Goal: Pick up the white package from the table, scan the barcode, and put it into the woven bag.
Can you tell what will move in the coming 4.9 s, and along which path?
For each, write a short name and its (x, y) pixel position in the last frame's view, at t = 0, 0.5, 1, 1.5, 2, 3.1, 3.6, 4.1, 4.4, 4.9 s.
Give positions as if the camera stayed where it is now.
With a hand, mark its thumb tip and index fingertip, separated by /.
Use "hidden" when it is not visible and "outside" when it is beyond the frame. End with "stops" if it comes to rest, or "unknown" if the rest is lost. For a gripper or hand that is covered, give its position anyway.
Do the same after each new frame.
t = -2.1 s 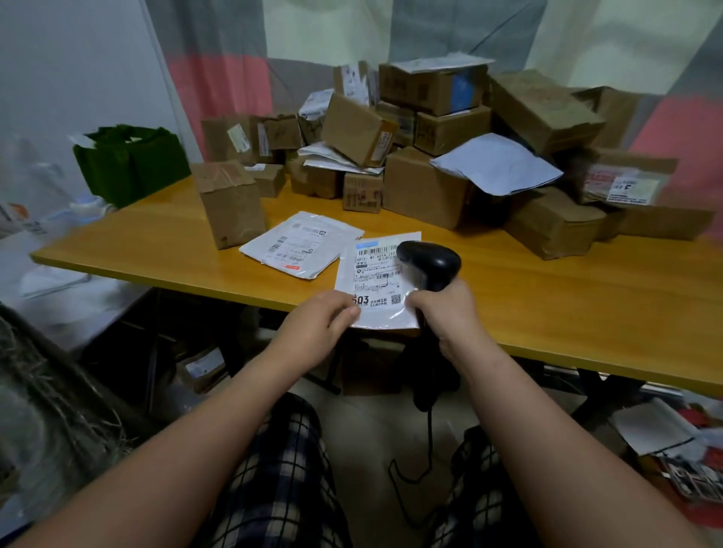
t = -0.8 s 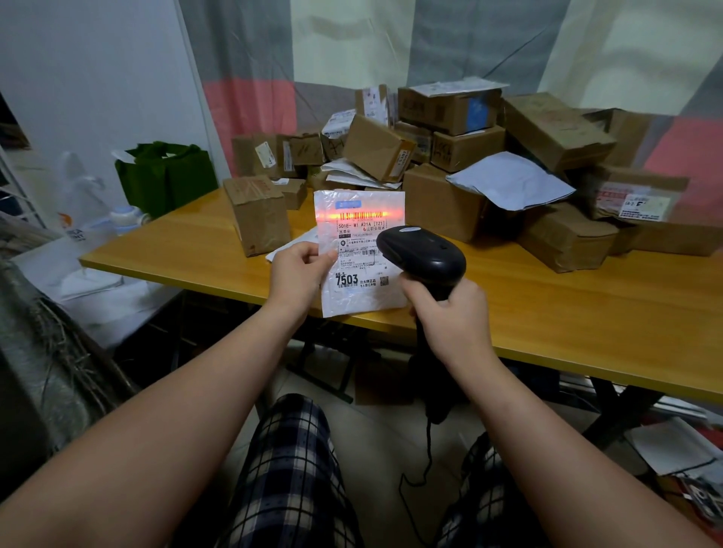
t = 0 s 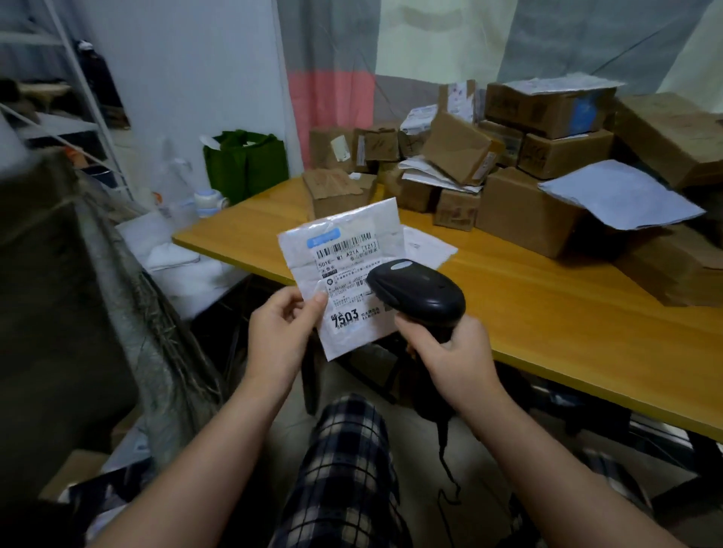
black barcode scanner: (420, 302) (144, 387) (177, 377) (280, 334) (483, 291) (497, 305) (523, 280) stops
white package with blue logo, marked 7503: (345, 277) (11, 395) (124, 406) hidden hidden hidden hidden hidden hidden hidden
white package with red logo: (423, 246) (423, 246) (423, 246) (423, 246) (423, 246) (471, 268) (492, 285) (484, 280) (478, 280) (474, 279)
left hand: (323, 294)/(326, 299) outside (99, 407)/(87, 412) (210, 343)/(207, 328) (399, 283)/(390, 268) (407, 265)/(394, 254) (417, 214)/(411, 207) stops
right hand: (394, 318)/(405, 334) (129, 418)/(140, 403) (161, 398)/(182, 394) (265, 356)/(274, 348) (459, 297)/(466, 300) (472, 317)/(475, 312) (487, 300)/(494, 288) (495, 297)/(508, 324) stops

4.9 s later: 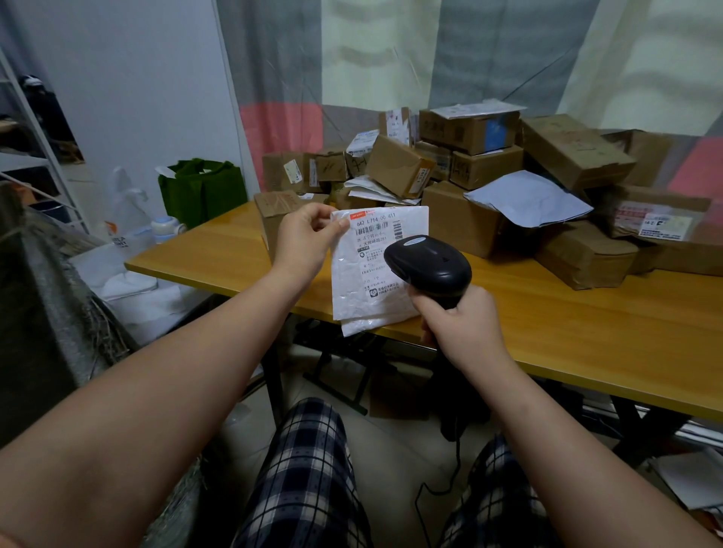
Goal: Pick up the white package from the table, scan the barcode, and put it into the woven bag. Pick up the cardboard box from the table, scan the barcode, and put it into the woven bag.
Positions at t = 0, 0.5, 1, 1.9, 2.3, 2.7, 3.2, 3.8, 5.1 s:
black barcode scanner: (432, 272) (359, 288) (120, 385) (71, 470) (149, 388) (302, 260) (387, 242) (404, 214) (483, 264)
white package with red logo: (376, 269) (320, 279) outside outside outside hidden hidden hidden hidden
brown cardboard box with blue-and-white label: (276, 212) (276, 212) (276, 212) (276, 212) (276, 212) (276, 212) (291, 208) (361, 235) (398, 287)
left hand: (346, 218)/(341, 218) (279, 250)/(273, 247) outside outside (57, 435)/(44, 419) (243, 269)/(237, 256) (310, 203)/(275, 182) (358, 220)/(360, 214) (411, 282)/(393, 246)
right hand: (411, 288)/(422, 310) (338, 308)/(350, 323) (107, 415)/(124, 408) (61, 502)/(81, 490) (136, 416)/(153, 411) (285, 274)/(292, 279) (368, 244)/(369, 247) (378, 213)/(386, 214) (447, 276)/(460, 262)

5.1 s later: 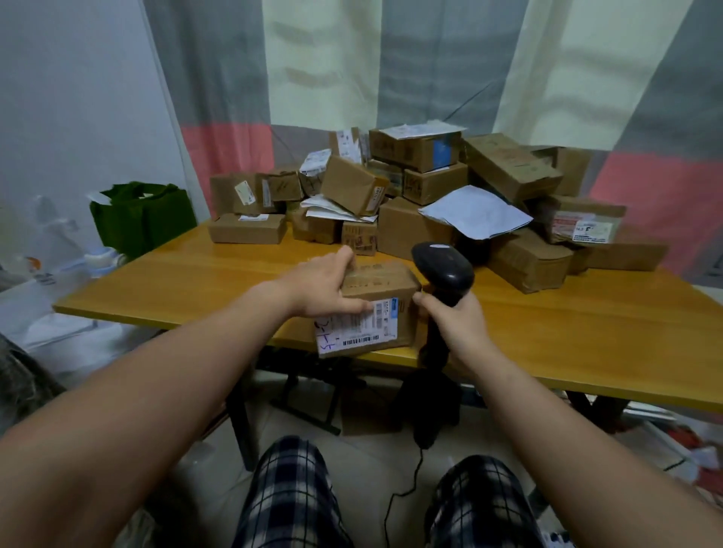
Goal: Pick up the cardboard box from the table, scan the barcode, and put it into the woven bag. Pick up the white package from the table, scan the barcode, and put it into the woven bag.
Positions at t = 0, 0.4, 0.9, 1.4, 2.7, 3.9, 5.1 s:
black barcode scanner: (444, 280) (415, 293) (398, 300) (385, 300) (85, 407) (157, 393) (525, 226)
brown cardboard box with blue-and-white label: (365, 308) (337, 274) (333, 274) (323, 274) outside outside outside
left hand: (378, 304)/(356, 267) (332, 293)/(318, 284) (331, 291)/(311, 278) (317, 291)/(294, 282) outside (52, 456)/(9, 453) (452, 241)/(461, 197)
right hand: (412, 294)/(423, 279) (392, 303)/(400, 313) (378, 314)/(386, 316) (364, 317)/(370, 315) (35, 466)/(43, 457) (131, 431)/(153, 403) (504, 226)/(509, 229)

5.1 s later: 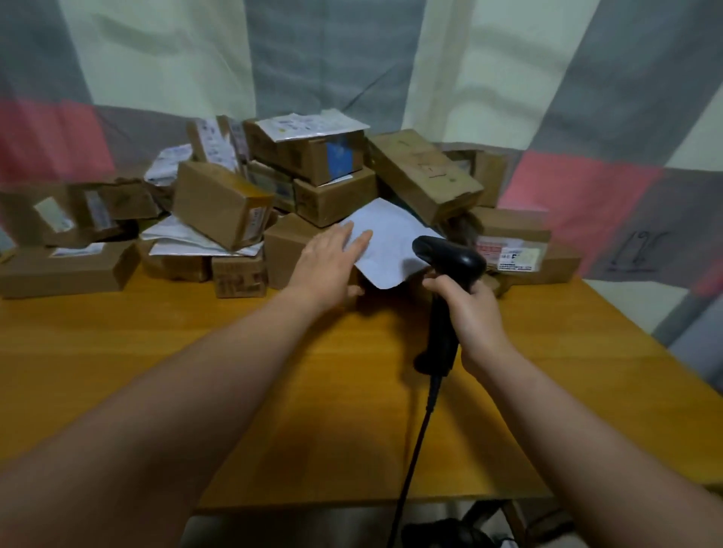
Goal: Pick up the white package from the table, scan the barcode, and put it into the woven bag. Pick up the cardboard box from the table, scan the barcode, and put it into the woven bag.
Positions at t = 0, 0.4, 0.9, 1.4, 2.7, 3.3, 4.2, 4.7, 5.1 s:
black barcode scanner: (448, 277) (459, 270) (336, 345) (270, 386) (17, 516) outside outside (261, 396) (432, 273)
grey-white mailer marked 060: (387, 241) (351, 189) (209, 370) (127, 431) hidden hidden hidden hidden hidden
left hand: (361, 283)/(367, 224) (317, 196)/(320, 193) (211, 320)/(212, 322) (174, 344)/(171, 363) outside unknown
right hand: (423, 279)/(430, 278) (438, 277)/(434, 264) (308, 358)/(316, 376) (240, 401)/(255, 422) outside outside outside (222, 404)/(233, 420) (408, 267)/(407, 281)

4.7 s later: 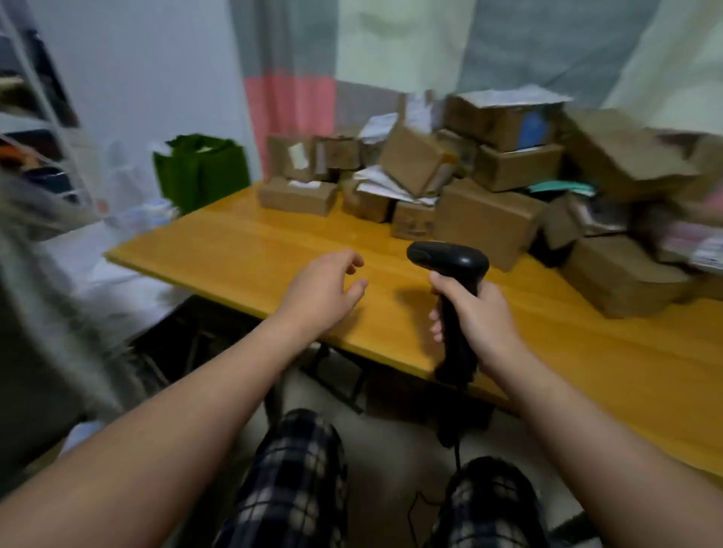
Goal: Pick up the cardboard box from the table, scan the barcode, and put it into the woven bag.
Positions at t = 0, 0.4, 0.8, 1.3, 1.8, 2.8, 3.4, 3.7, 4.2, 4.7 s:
black barcode scanner: (453, 278) (625, 225) (542, 167) (509, 193) (533, 203) (518, 269) (498, 306) (516, 312) (470, 328) (477, 324)
small cardboard box with yellow tape: (417, 158) (417, 158) (428, 154) (417, 162) (423, 173) (434, 259) (409, 323) (417, 317) (396, 292) (396, 291)
left hand: (367, 275)/(363, 260) (511, 211)/(505, 191) (443, 130)/(402, 110) (422, 128)/(390, 154) (419, 142)/(390, 159) (388, 221)/(398, 226) (418, 305)/(387, 262) (429, 312)/(428, 253) (389, 300)/(360, 243) (387, 293)/(361, 239)
right hand: (426, 274)/(427, 290) (600, 215)/(593, 230) (531, 135)/(533, 164) (495, 174)/(507, 183) (517, 193)/(518, 208) (487, 261)/(485, 259) (472, 297)/(469, 293) (486, 303)/(486, 301) (438, 342)/(444, 361) (446, 335)/(450, 363)

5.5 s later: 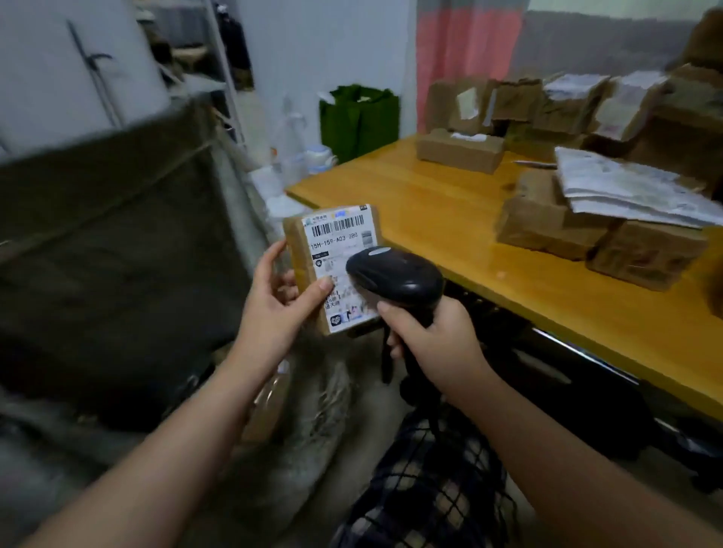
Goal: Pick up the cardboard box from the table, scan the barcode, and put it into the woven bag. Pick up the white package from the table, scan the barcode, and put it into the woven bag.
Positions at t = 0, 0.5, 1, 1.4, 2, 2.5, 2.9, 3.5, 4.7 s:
black barcode scanner: (399, 286) (282, 327) (312, 324) (397, 297) outside outside outside outside (684, 320)
small cardboard box with yellow tape: (334, 268) (194, 346) (232, 355) (227, 361) hidden hidden hidden hidden hidden
bunch of white plastic packages: (633, 189) (633, 189) (633, 189) (633, 189) (638, 190) (677, 198) (656, 218) (680, 260) (572, 254)
left hand: (329, 285)/(291, 238) (206, 353)/(156, 323) (238, 335)/(224, 321) (339, 296)/(331, 268) (623, 237)/(638, 173) (671, 229)/(653, 230) (654, 308)/(643, 303) (618, 266)/(606, 255) (576, 207)/(582, 203)
right hand: (378, 305)/(382, 312) (267, 347)/(287, 337) (301, 337)/(315, 346) (378, 312)/(387, 315) (713, 296)/(722, 304) outside (721, 290)/outside outside (643, 355)/(672, 322)

